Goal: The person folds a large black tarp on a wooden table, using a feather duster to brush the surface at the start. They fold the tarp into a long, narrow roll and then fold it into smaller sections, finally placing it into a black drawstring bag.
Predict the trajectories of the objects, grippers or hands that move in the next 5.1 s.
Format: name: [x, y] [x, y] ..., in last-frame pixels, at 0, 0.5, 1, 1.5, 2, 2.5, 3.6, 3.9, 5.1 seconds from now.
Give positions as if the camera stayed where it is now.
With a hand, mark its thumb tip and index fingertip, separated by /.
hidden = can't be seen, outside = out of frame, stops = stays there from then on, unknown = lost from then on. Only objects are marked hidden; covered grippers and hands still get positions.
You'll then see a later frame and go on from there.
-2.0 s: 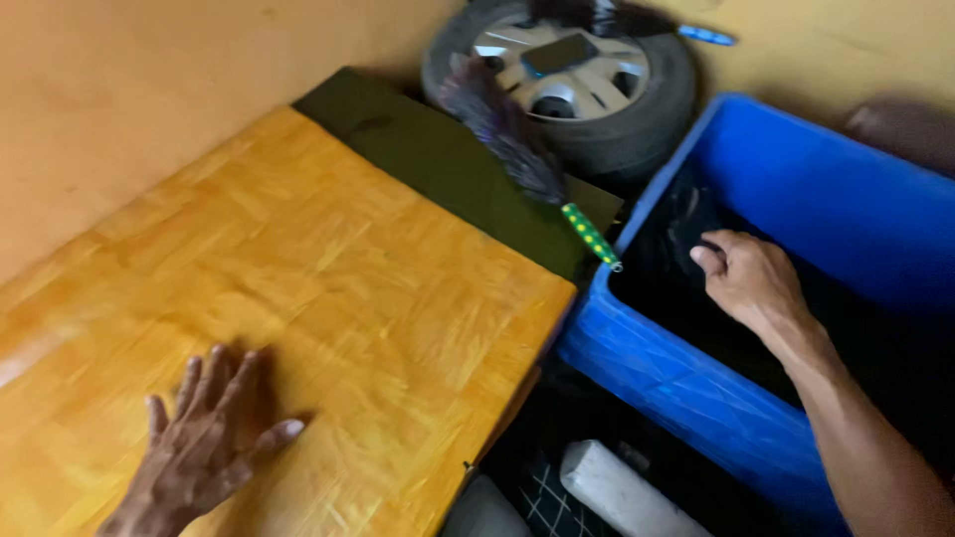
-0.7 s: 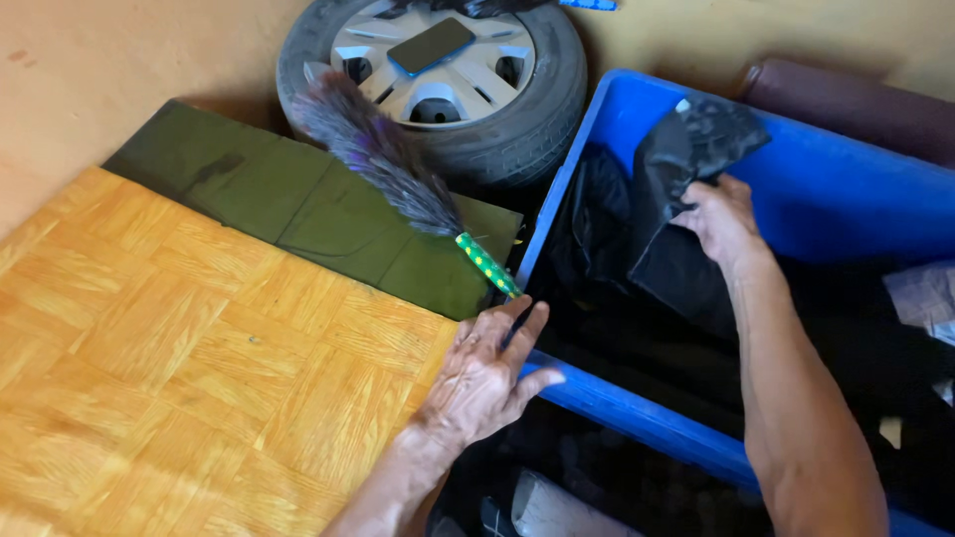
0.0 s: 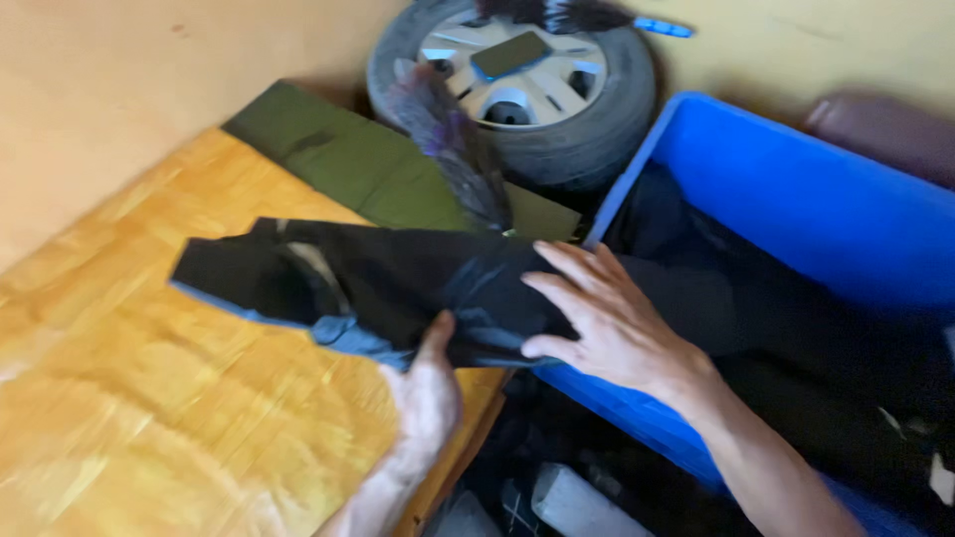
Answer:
black folded tarp: [477, 295] [347, 416] [154, 478] [233, 433] [181, 435] [173, 436] [187, 425] [155, 469] outside
feather duster with green dotted handle: [466, 167] [466, 167] [466, 167] [466, 167] [466, 167] [459, 170] outside [299, 346] [392, 264]
left hand: [444, 316]/[406, 316] [171, 489]/[193, 507] [63, 517]/outside [147, 384]/[100, 345] [254, 354]/[234, 311] outside/[21, 532] outside outside outside
right hand: [528, 350]/[526, 278] [536, 400]/[478, 374] outside/[288, 498] outside/[302, 470] [292, 476]/[279, 424] [511, 267]/[512, 244] outside/[262, 526] [435, 411]/[392, 363] [331, 373]/[290, 374]

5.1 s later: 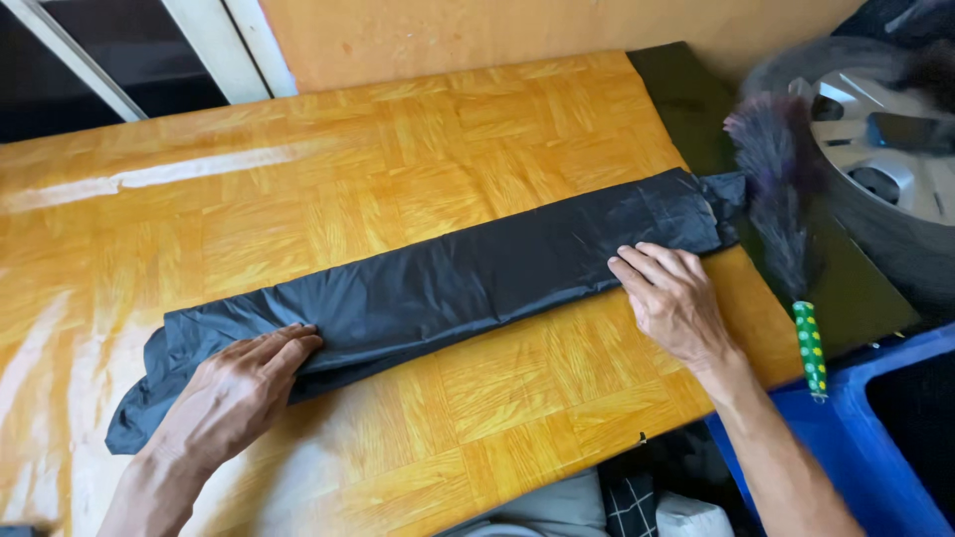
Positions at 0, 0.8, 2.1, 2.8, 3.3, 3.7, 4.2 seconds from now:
black folded tarp: [440, 291] [453, 323] [448, 321] [440, 323] [453, 314] [443, 313] [436, 313]
feather duster with green dotted handle: [780, 231] [780, 231] [708, 277] [536, 260] [913, 250] [759, 232] [932, 213]
left hand: [285, 369]/[315, 342] [265, 254]/[249, 239] [398, 356]/[407, 323] [399, 354]/[395, 322] [461, 353]/[440, 339] [495, 350]/[468, 324] [493, 354]/[470, 324]
right hand: [635, 282]/[614, 261] [612, 194]/[609, 146] [761, 411]/[756, 358] [629, 375]/[612, 324] [789, 411]/[793, 403] [680, 375]/[656, 384] [770, 289]/[811, 257]

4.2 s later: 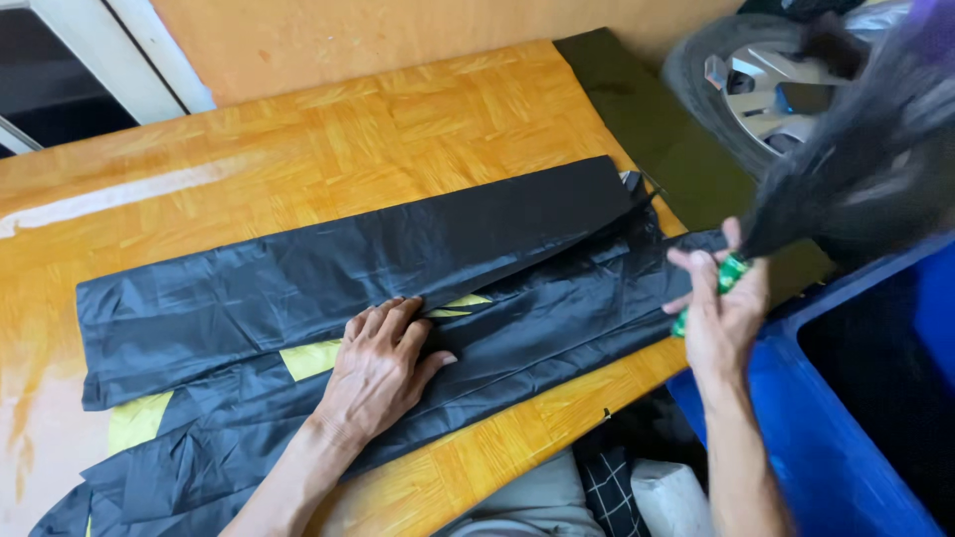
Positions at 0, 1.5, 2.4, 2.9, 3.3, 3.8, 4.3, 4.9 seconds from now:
feather duster with green dotted handle: [828, 172] [737, 242] [781, 285] [676, 234] [743, 173] [736, 187] stops
left hand: [451, 355]/[425, 328] [464, 382]/[462, 372] [438, 331]/[412, 277] [448, 431]/[440, 327] [430, 398]/[446, 330] [446, 397]/[450, 309] [478, 403]/[452, 310] [478, 396]/[467, 305]
right hand: [702, 256]/[735, 222] [722, 384]/[731, 348] [764, 418]/[792, 385] [649, 323]/[652, 315] [747, 248]/[758, 234] [605, 325]/[585, 299] [610, 294]/[584, 278] [635, 258]/[611, 248]

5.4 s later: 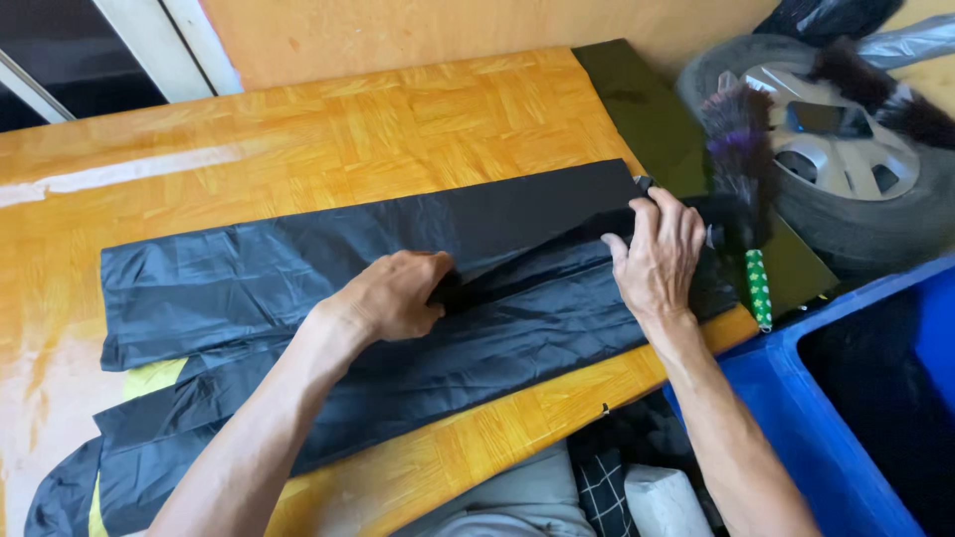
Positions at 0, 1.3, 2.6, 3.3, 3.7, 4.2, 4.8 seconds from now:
feather duster with green dotted handle: [743, 194] [767, 169] [778, 229] [632, 245] [631, 253] [440, 300] [397, 305]
left hand: [441, 311]/[443, 280] [405, 284]/[408, 247] [404, 348]/[393, 346] [408, 342]/[400, 336] [374, 350]/[357, 342] [362, 350]/[344, 345] [350, 344]/[324, 320]
right hand: [607, 236]/[635, 205] [773, 261]/[790, 238] [771, 356]/[794, 321] [673, 366]/[674, 329] [676, 362]/[682, 326] [544, 394]/[533, 357] [510, 431]/[491, 389]

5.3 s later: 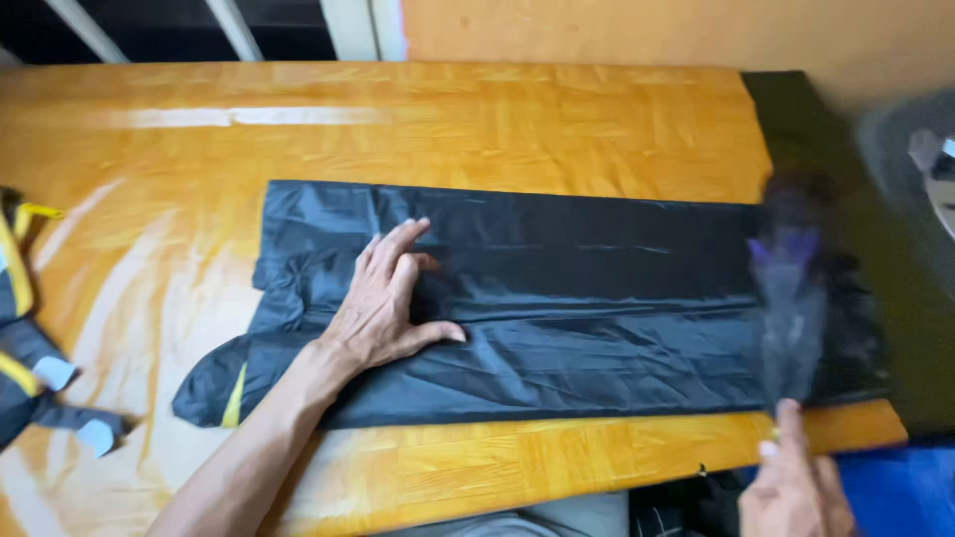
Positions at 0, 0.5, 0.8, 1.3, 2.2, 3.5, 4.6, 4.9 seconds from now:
black folded tarp: [537, 306] [519, 304] [517, 307] [548, 308] [547, 301] [520, 278] [501, 282] [502, 277]
feather duster with green dotted handle: [791, 306] [671, 255] [920, 259] [927, 264] stops
left hand: [461, 339]/[432, 267] [454, 326]/[421, 250] [462, 326]/[431, 263] [425, 332]/[404, 309] [393, 237]/[379, 215] [487, 353]/[488, 283] stops
right hand: [788, 466]/[795, 404] [704, 398]/[700, 343] [919, 379]/[936, 337] [590, 319]/[586, 304] [563, 318]/[573, 321] [552, 286]/[568, 278] [709, 214]/[707, 211] [708, 215]/[707, 213]

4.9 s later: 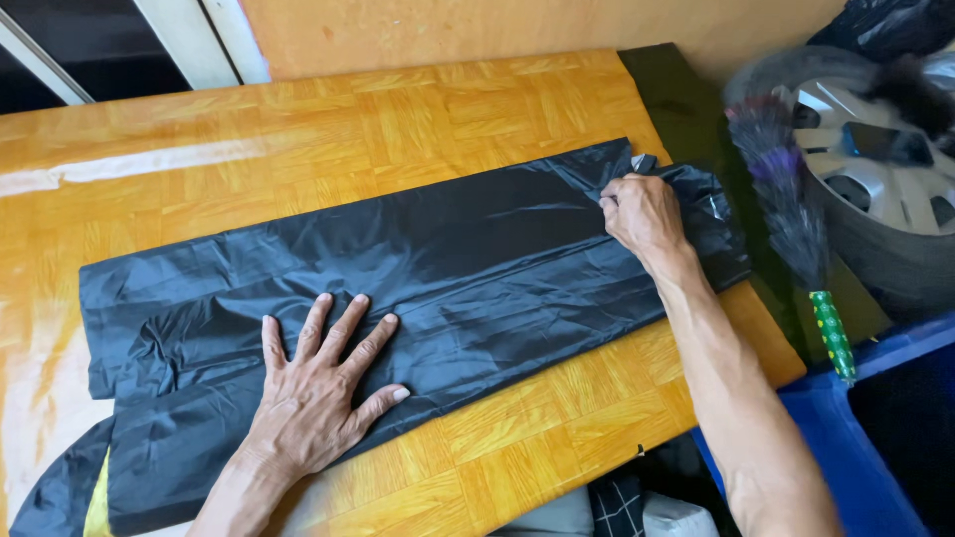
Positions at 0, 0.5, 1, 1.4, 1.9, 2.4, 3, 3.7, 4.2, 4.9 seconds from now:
left hand: [403, 391]/[391, 319] [402, 392]/[395, 319] [403, 392]/[395, 319] [401, 393]/[394, 320] [403, 392]/[395, 319] [395, 392]/[380, 320] [363, 393]/[319, 310] [162, 473]/[57, 432] [441, 430]/[397, 352] [418, 332]/[390, 273]
right hand: [605, 199]/[604, 196] [453, 372]/[438, 292] [637, 269]/[666, 207] [556, 375]/[569, 296] [622, 284]/[647, 219] [419, 331]/[402, 266] stops

